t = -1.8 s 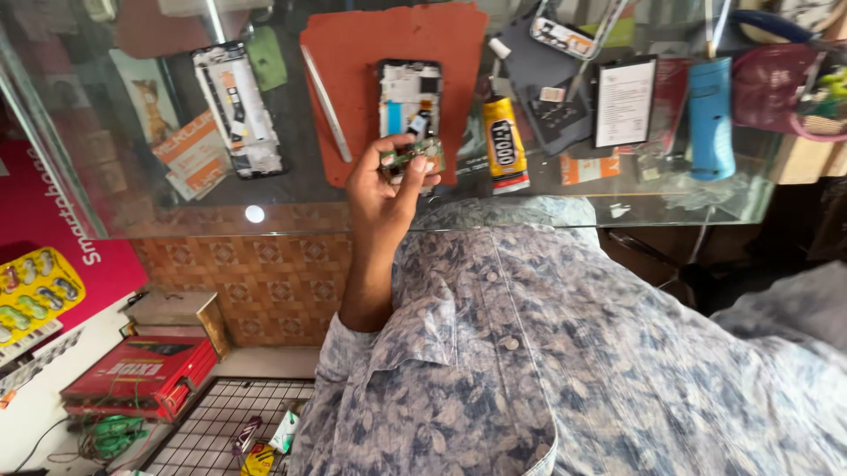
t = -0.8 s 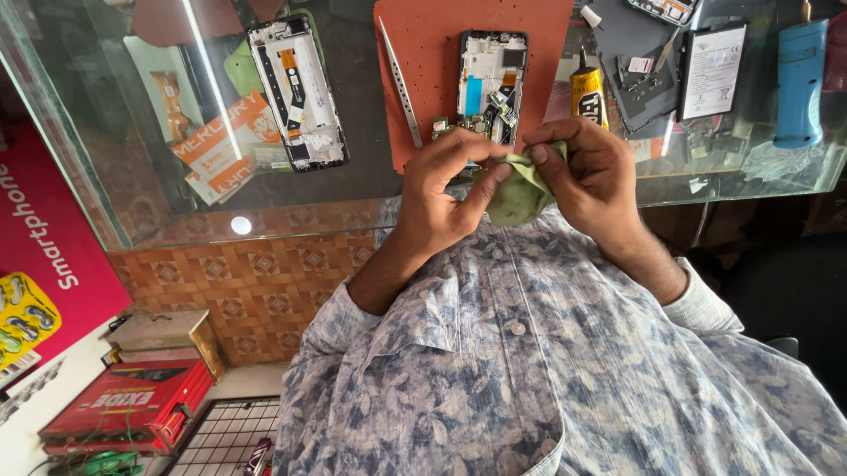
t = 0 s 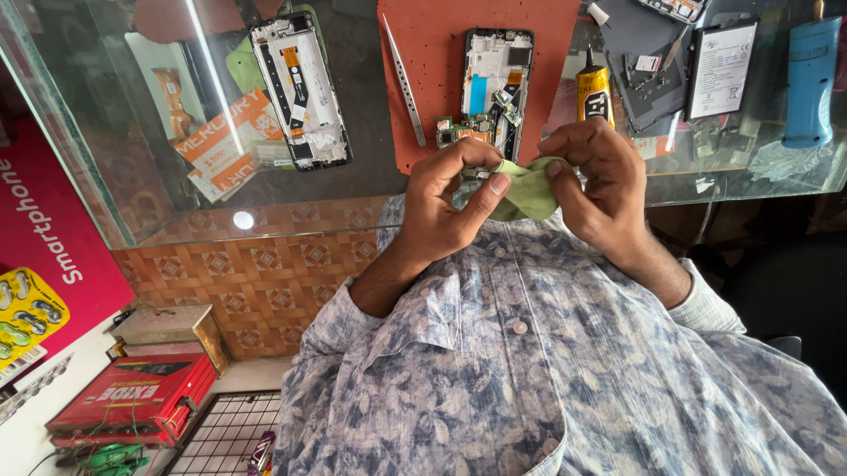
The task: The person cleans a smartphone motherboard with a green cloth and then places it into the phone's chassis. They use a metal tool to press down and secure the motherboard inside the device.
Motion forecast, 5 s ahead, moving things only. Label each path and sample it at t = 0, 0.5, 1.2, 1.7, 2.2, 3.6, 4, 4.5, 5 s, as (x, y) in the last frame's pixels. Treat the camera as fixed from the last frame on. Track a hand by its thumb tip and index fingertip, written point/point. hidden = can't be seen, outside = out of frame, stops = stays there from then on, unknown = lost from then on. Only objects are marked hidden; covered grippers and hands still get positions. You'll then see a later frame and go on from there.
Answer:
green cleaning cloth: (528, 188) (516, 210) (538, 197) (524, 201) (511, 193) (505, 213) (525, 210) (533, 204) (533, 195)
left hand: (502, 178)/(498, 172) (483, 206)/(483, 202) (512, 204)/(506, 192) (499, 200)/(493, 198) (470, 188)/(483, 177) (491, 194)/(499, 205) (500, 203)/(505, 188) (508, 202)/(503, 179) (508, 194)/(510, 178)
right hand: (555, 164)/(552, 143) (515, 212)/(522, 196) (532, 202)/(525, 188) (533, 198)/(530, 181) (531, 199)/(534, 172) (523, 201)/(531, 180) (535, 189)/(536, 179) (539, 194)/(530, 190) (525, 195)/(532, 161)

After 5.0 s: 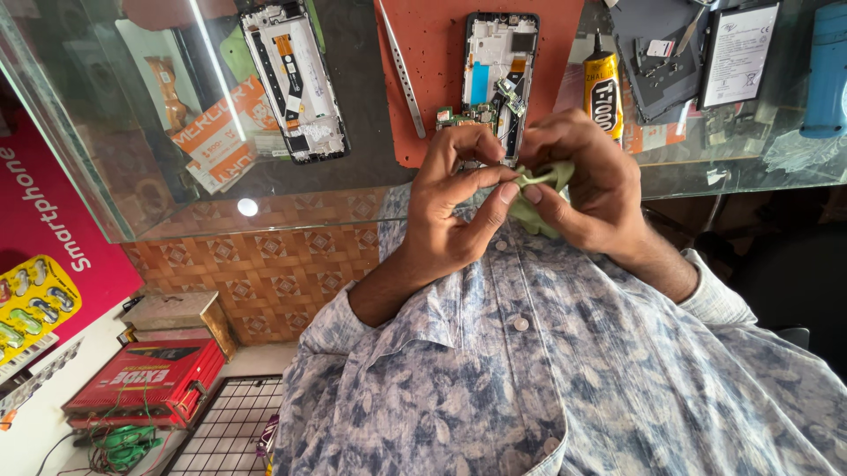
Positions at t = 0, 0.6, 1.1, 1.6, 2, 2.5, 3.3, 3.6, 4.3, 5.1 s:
smartphone motherboard: (472, 118) (472, 118) (472, 118) (472, 118) (480, 121) (469, 127) (498, 184) (505, 189) (508, 196) (508, 200)
green cleaning cloth: (543, 192) (551, 182) (553, 176) (559, 161) (582, 153) (561, 159) (565, 189) stops
left hand: (516, 192)/(518, 175) (525, 185)/(518, 172) (522, 170)/(521, 168) (521, 173)/(522, 162) (483, 128)/(462, 76) (482, 130)/(464, 109) (512, 183)/(508, 153) (516, 191)/(516, 157) (521, 199)/(515, 165) (525, 201)/(519, 170)
right hand: (534, 192)/(540, 157) (545, 175)/(548, 164) (537, 177)/(545, 155) (534, 157)/(550, 146) (558, 148)/(565, 136) (533, 157)/(538, 144) (533, 187)/(547, 179) (529, 179)/(543, 172) (533, 176)/(547, 167) (528, 181)/(548, 169)

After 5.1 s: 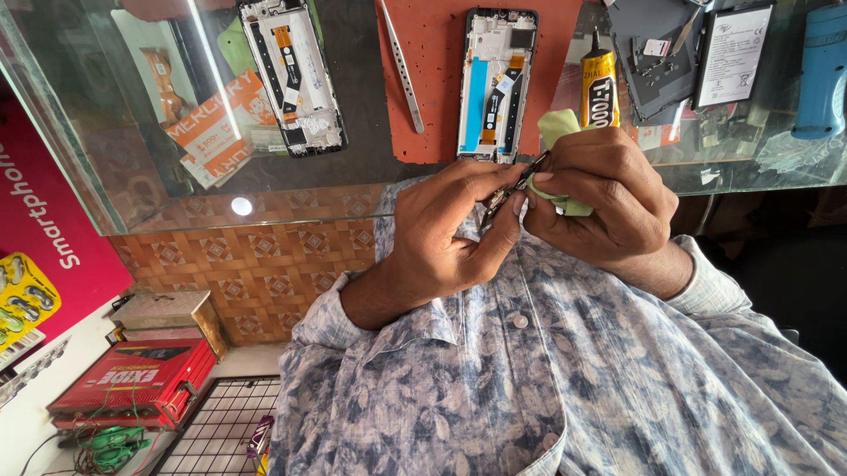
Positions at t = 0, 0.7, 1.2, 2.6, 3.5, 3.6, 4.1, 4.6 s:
smartphone motherboard: (508, 190) (506, 189) (517, 171) (503, 176) stops
left hand: (523, 201)/(518, 169) (522, 199)/(517, 168) (519, 190)/(517, 160) (518, 187)/(513, 152) stops
right hand: (527, 182)/(547, 169) (531, 171)/(547, 162) (546, 167)/(554, 160) (533, 165)/(551, 153) (532, 160)/(551, 151) stops

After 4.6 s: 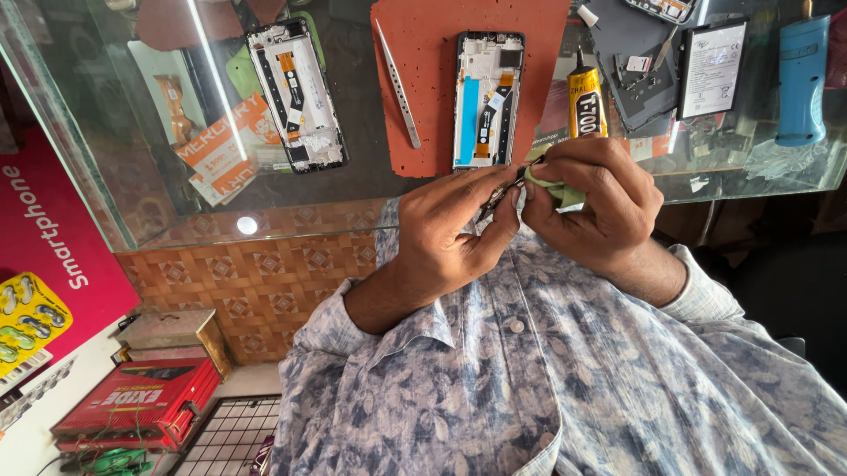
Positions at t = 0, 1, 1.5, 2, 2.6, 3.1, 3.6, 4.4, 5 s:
smartphone motherboard: (502, 193) (441, 167) (436, 180) (479, 189) (480, 186) (484, 186) (486, 189) (487, 187) (469, 184)
green cleaning cloth: (556, 190) (501, 182) (503, 189) (536, 205) (540, 199) (540, 196) (540, 199) (541, 198) (530, 188)
left hand: (517, 199)/(513, 169) (465, 166)/(464, 144) (465, 169)/(465, 145) (491, 192)/(494, 166) (491, 192)/(492, 161) (497, 194)/(496, 161) (499, 192)/(499, 164) (499, 193)/(501, 163) (493, 175)/(492, 152)
right hand: (529, 171)/(546, 165) (476, 181)/(494, 163) (478, 181)/(495, 167) (507, 185)/(524, 176) (507, 185)/(524, 172) (507, 181)/(522, 171) (507, 182)/(525, 171) (507, 183)/(526, 171) (505, 177)/(525, 160)

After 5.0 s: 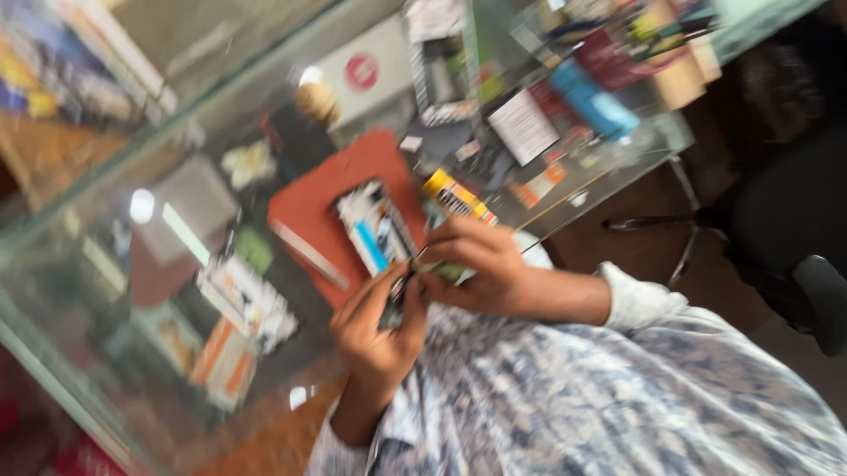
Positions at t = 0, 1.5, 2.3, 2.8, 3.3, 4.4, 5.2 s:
smartphone motherboard: (398, 295) (377, 273) (386, 275) (386, 276) (387, 280) (379, 284) (380, 285)
green cleaning cloth: (447, 272) (430, 264) (435, 265) (435, 263) (436, 269) (431, 271) (430, 273)
left hand: (414, 278)/(402, 262) (396, 265)/(388, 250) (402, 265)/(395, 248) (402, 267)/(395, 250) (400, 269)/(393, 252) (397, 274)/(388, 257) (396, 274)/(389, 258)
right hand: (426, 273)/(427, 256) (406, 273)/(411, 256) (409, 268)/(414, 252) (410, 266)/(415, 249) (413, 269)/(416, 255) (407, 277)/(410, 258) (407, 278)/(412, 261)

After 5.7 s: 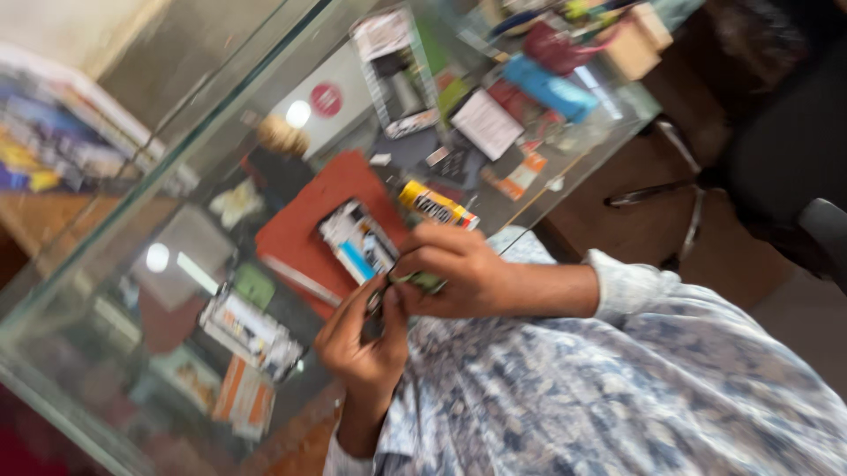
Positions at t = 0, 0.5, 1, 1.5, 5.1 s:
smartphone motherboard: (376, 305) (393, 296) (409, 309) (477, 412) (386, 201)
green cleaning cloth: (422, 280) (429, 281) (461, 244) (508, 133) (473, 150)
left hand: (389, 287)/(379, 272) (403, 293)/(388, 275) (405, 313)/(405, 294) outside outside
right hand: (403, 283)/(403, 269) (413, 278)/(411, 267) (457, 221)/(457, 218) (506, 129)/(494, 123) (406, 185)/(409, 181)

